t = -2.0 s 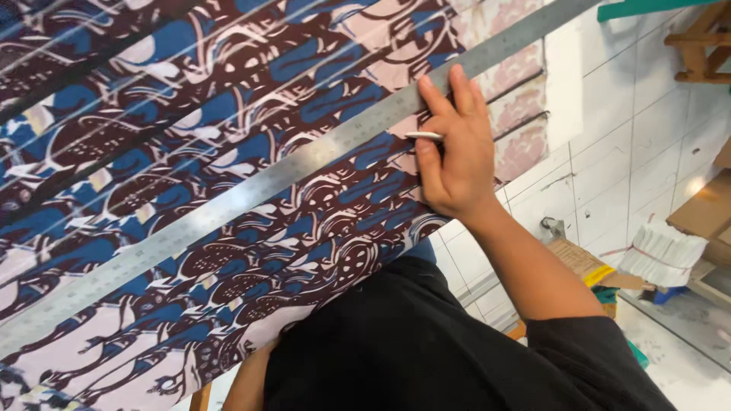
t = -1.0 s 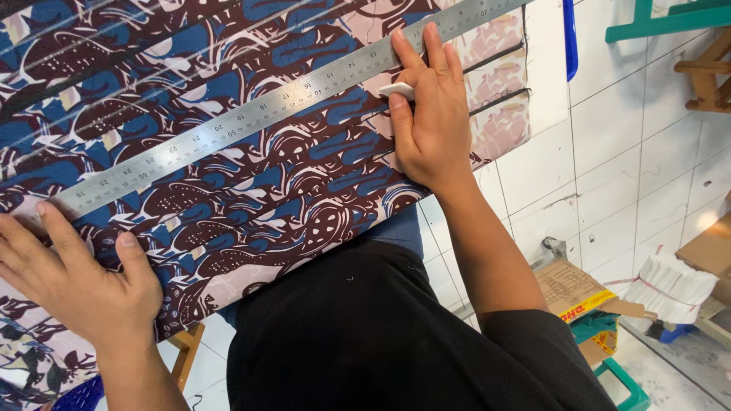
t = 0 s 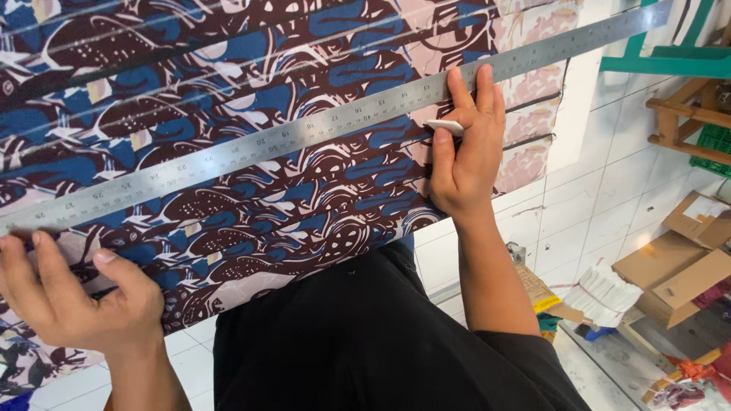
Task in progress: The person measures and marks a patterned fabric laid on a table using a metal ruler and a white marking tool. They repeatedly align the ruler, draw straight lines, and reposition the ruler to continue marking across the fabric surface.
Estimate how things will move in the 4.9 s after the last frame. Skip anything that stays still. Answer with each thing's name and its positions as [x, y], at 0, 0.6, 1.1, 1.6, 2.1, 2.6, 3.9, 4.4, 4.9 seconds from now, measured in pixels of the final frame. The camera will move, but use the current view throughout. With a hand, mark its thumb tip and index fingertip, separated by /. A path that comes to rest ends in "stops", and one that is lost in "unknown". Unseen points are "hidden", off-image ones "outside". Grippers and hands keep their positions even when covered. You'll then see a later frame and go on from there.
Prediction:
long metal ruler: [265, 145] [276, 140] [242, 149] [274, 122] [305, 102] [289, 108] [200, 139] [161, 153] [198, 157]
white tailor's chalk: [444, 126] [467, 103] [462, 102] [482, 82] [470, 90] [465, 96] [194, 131] outside [123, 153]
left hand: [98, 256]/[44, 238] [112, 254]/[57, 244] [109, 256]/[52, 250] [164, 232]/[92, 214] [294, 200]/[243, 143] [297, 192]/[246, 140] [293, 195]/[199, 152] [288, 207]/[202, 160] [285, 212]/[192, 171]
right hand: [442, 127]/[443, 120] [458, 104]/[467, 60] [458, 108]/[460, 59] [473, 85]/[495, 34] [471, 95]/[483, 50] [463, 98]/[477, 58] [210, 130]/[198, 126] outside unknown

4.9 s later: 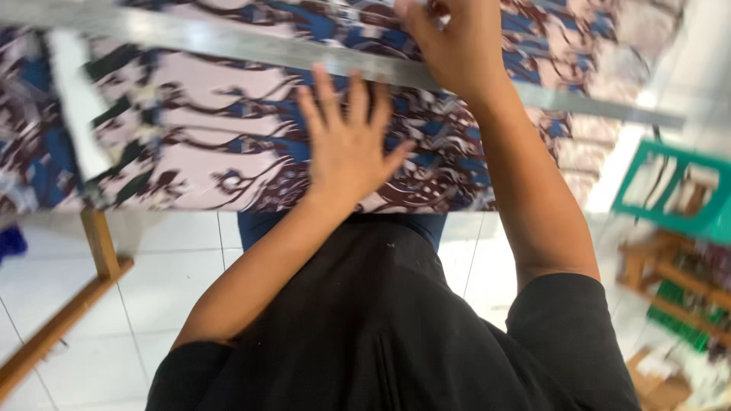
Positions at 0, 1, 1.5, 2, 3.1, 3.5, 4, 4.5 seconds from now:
long metal ruler: [394, 71] [466, 82] [467, 80] [447, 76] [454, 69] [456, 63] [453, 62] [432, 53]
white tailor's chalk: [359, 40] [586, 104] hidden hidden [556, 127] [555, 122] [553, 118] [546, 112]
left hand: [412, 145]/[382, 78] [434, 140]/[425, 80] [434, 135]/[420, 74] [418, 134]/[405, 75] [325, 107]/[277, 32] [333, 102]/[280, 30] [328, 108]/[275, 32] [322, 101]/[269, 25]

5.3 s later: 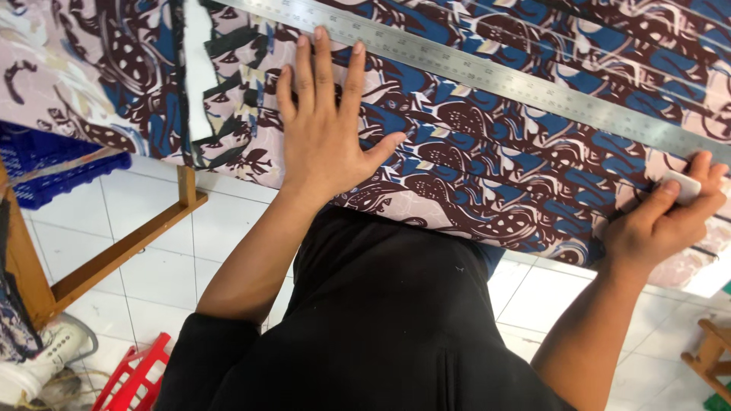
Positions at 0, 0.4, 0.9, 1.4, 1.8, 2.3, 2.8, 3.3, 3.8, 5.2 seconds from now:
long metal ruler: [525, 89] [548, 97] [590, 108] [581, 102] [580, 100] [558, 89] [511, 77] [435, 49] [447, 45] [548, 97]
white tailor's chalk: [680, 186] [684, 197] [693, 199] [690, 192] [689, 189] [683, 178] [561, 78] [371, 2] hidden [726, 175]
left hand: [401, 133]/[354, 43] [406, 132]/[367, 38] [418, 118]/[388, 32] [419, 118]/[386, 32] [422, 116]/[387, 32] [459, 137]/[453, 65] [452, 136]/[449, 65] [439, 142]/[427, 72] [436, 139]/[429, 62] [444, 137]/[454, 73]
right hand: [674, 185]/[711, 167] [676, 191]/[719, 170] [692, 201]/[730, 181] [688, 193]/[725, 173] [687, 192]/outside [672, 174]/[699, 157] [573, 85]/[574, 78] [378, 8]/outside outside [727, 187]/outside

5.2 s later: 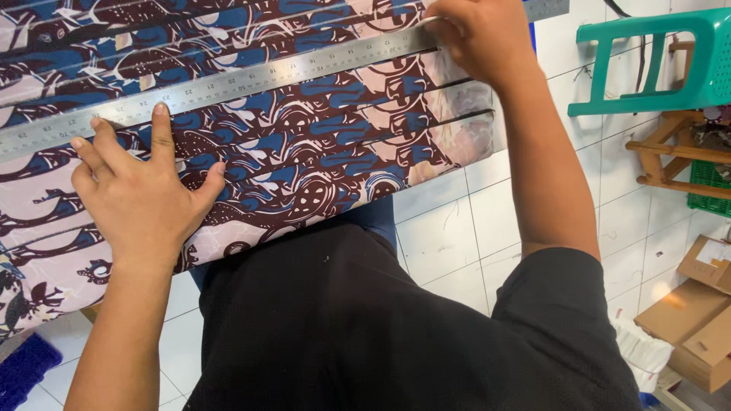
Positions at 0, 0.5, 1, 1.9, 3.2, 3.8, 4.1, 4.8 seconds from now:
long metal ruler: [254, 79] [235, 78] [267, 111] [277, 173] [288, 181] [290, 174] [288, 173] [296, 164]
white tailor's chalk: [427, 22] hidden hidden [419, 161] [425, 162] [421, 156] [421, 155] [427, 150]
left hand: [212, 168]/[157, 124] [194, 162]/[146, 123] [140, 163]/[108, 136] [52, 253]/outside [138, 280]/[79, 260] [142, 268]/[76, 249] [140, 271]/[73, 252] [146, 264]/[81, 242]
right hand: [438, 28]/[438, 24] outside [572, 51]/[561, 49] [418, 162]/[418, 158] [425, 161]/[424, 150] [419, 156]/[422, 141] [418, 155]/[422, 138] [423, 149]/[426, 134]

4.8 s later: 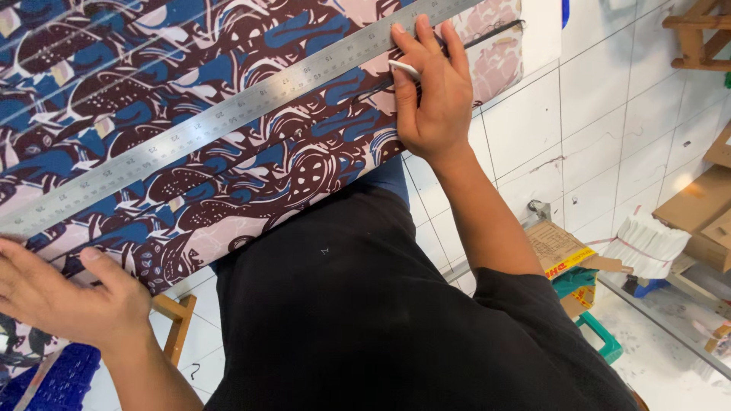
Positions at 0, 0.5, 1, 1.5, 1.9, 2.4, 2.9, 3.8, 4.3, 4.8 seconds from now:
long metal ruler: [233, 113] [229, 106] [206, 121] [190, 128] [194, 123] [200, 106] [200, 98] [199, 92] [192, 87] [192, 85]
white tailor's chalk: [404, 69] [404, 64] [392, 61] [393, 57] [389, 59] [392, 47] [390, 51] [385, 44] [383, 35] outside
left hand: [91, 257]/[2, 246] [84, 245]/outside [84, 264]/outside [81, 264]/outside [85, 261]/outside [79, 250]/outside [70, 250]/outside [66, 239]/outside [255, 152]/[192, 101] [251, 132]/[201, 86]
right hand: [399, 69]/[401, 46] [399, 61]/[399, 51] [386, 66]/[383, 32] [386, 60]/[382, 25] [381, 61]/[379, 32] [389, 51]/[387, 27] [385, 51]/[384, 29] [381, 43]/[380, 17] [378, 35]/[377, 9] outside

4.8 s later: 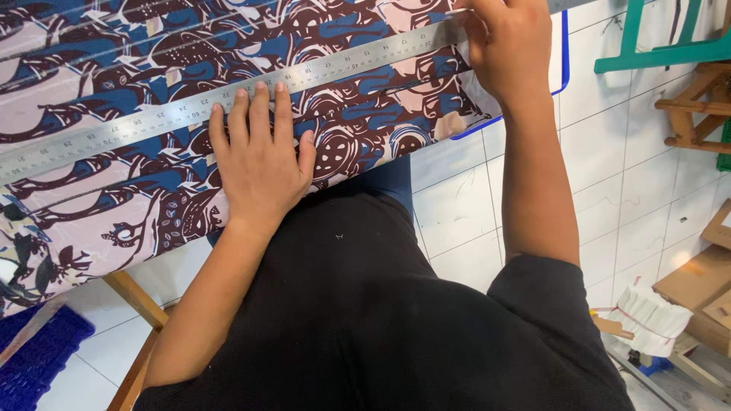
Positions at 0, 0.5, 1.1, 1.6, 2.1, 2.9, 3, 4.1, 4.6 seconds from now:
long metal ruler: [272, 83] [273, 80] [216, 83] [189, 86] [209, 85] [274, 74] [273, 74] [280, 66] [271, 70]
white tailor's chalk: [459, 11] [432, 19] [175, 78] outside [107, 97] [299, 52] [309, 49] hidden [643, 30]
left hand: [308, 131]/[279, 85] [308, 132]/[279, 84] [301, 148]/[275, 99] [293, 151]/[285, 125] [294, 141]/[264, 88] [322, 134]/[304, 75] [322, 135]/[303, 74] [318, 133]/[297, 77] [319, 136]/[295, 78]
right hand: [478, 22]/[468, 8] [448, 22]/[441, 21] [187, 84]/[174, 72] outside unknown

